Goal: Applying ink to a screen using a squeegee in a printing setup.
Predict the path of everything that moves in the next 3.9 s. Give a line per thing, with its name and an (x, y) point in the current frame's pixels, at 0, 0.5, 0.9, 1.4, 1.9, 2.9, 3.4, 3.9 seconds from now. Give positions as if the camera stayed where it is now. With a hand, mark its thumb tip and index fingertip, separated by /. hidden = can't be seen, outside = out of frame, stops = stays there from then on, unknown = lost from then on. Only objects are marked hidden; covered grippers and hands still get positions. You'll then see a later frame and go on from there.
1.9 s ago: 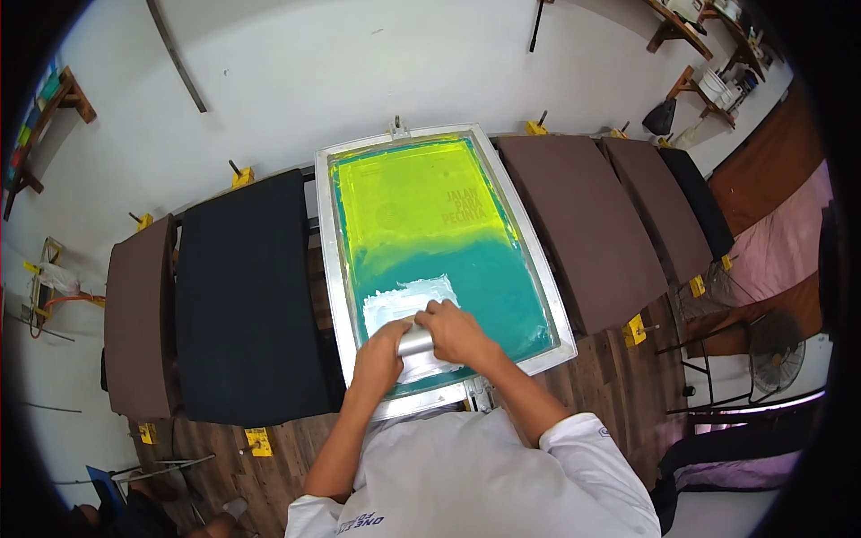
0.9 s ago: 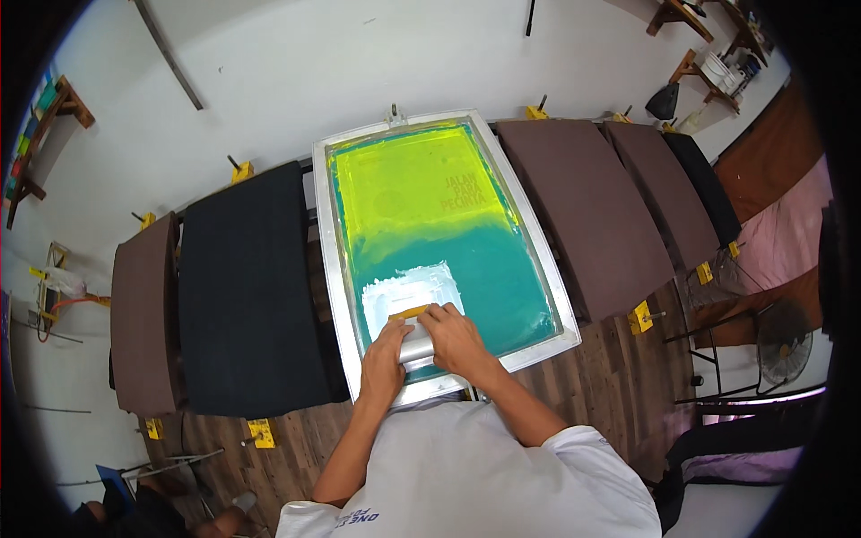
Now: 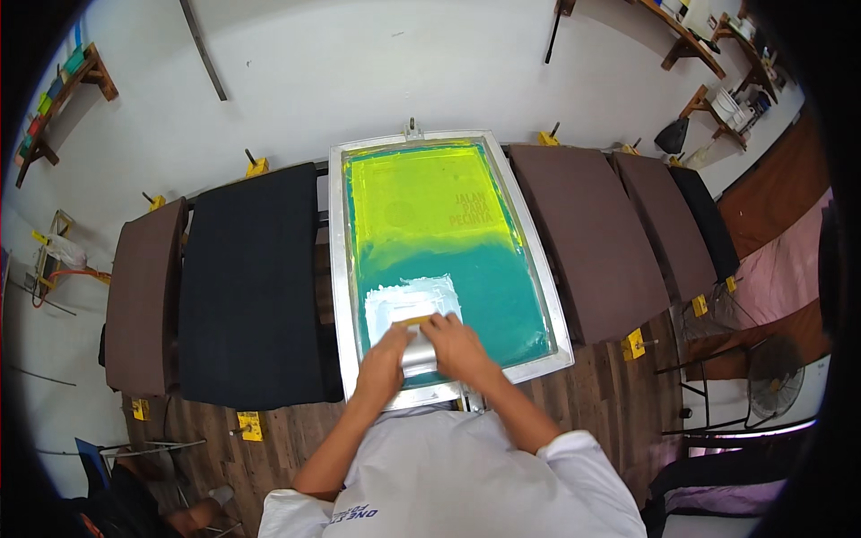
metal-handled squeegee with amber blade: (418, 343) (413, 319) (412, 318) (421, 355) (428, 378) (416, 376) stops
left hand: (395, 359)/(412, 337) (389, 328)/(407, 309) (391, 326)/(405, 307) (399, 363)/(412, 341) (406, 403)/(419, 376) (392, 403)/(406, 370) stops
right hand: (439, 351)/(426, 331) (434, 321)/(425, 307) (435, 321)/(424, 306) (445, 357)/(431, 339) (451, 405)/(437, 368) (466, 399)/(472, 416) (459, 397)/(463, 405) (463, 397)/(470, 408)

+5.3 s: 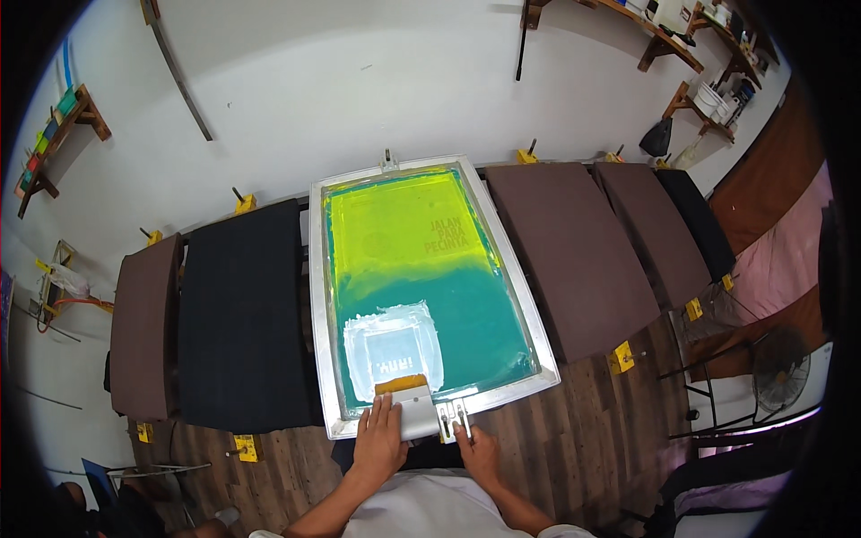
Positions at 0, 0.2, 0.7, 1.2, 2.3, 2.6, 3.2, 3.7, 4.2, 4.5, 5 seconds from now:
metal-handled squeegee with amber blade: (406, 408) (406, 406) (408, 405) (406, 392) (404, 383) (403, 377) (398, 364) (403, 396) (406, 400) (396, 361) (408, 405)
left hand: (402, 444)/(398, 405) (399, 444)/(397, 405) (393, 442)/(398, 401) (387, 409)/(396, 385) (385, 405)/(398, 375) (382, 390)/(398, 362) (373, 373)/(389, 348) (380, 410)/(396, 380) (381, 421)/(396, 388) (377, 378)/(390, 351) (385, 424)/(397, 393)
right hand: (457, 427)/(468, 440) (456, 426)/(469, 441) (459, 425)/(470, 443) (463, 432)/(475, 443) (430, 396)/(411, 378) (428, 381)/(411, 363) (420, 362)/(405, 348) (429, 400)/(413, 384) (431, 411)/(414, 386) (422, 366)/(407, 349) (434, 412)/(414, 389)

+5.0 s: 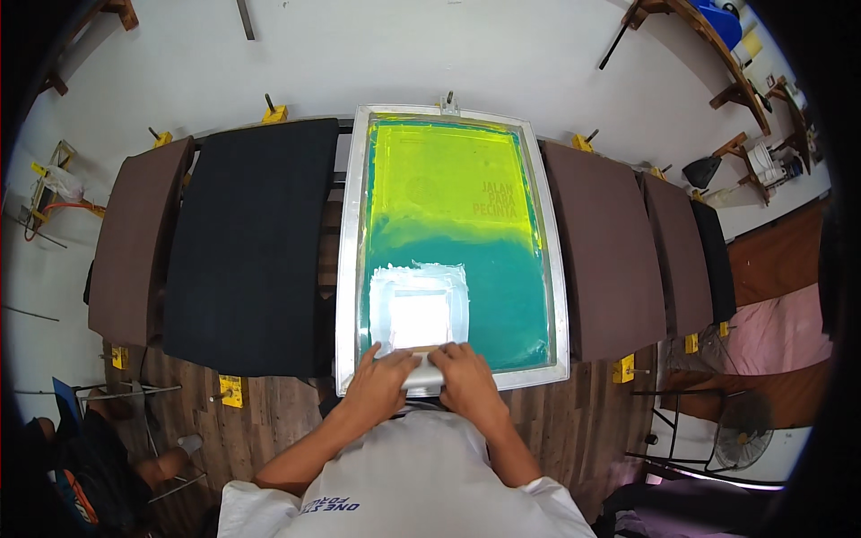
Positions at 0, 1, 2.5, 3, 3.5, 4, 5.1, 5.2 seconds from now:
metal-handled squeegee with amber blade: (424, 373) (415, 314) (413, 327) (413, 328) (416, 335) (415, 343) (416, 359) (417, 365)
left hand: (395, 389)/(415, 358) (388, 327)/(409, 303) (388, 354)/(408, 317) (385, 355)/(408, 319) (384, 361)/(409, 328) (387, 371)/(410, 337) (389, 384)/(412, 349) (390, 389)/(413, 355)
right hand: (450, 385)/(434, 357) (435, 328)/(427, 306) (433, 349)/(417, 319) (429, 340)/(418, 322) (430, 348)/(421, 329) (433, 359)/(419, 337) (434, 375)/(422, 350) (435, 380)/(422, 357)

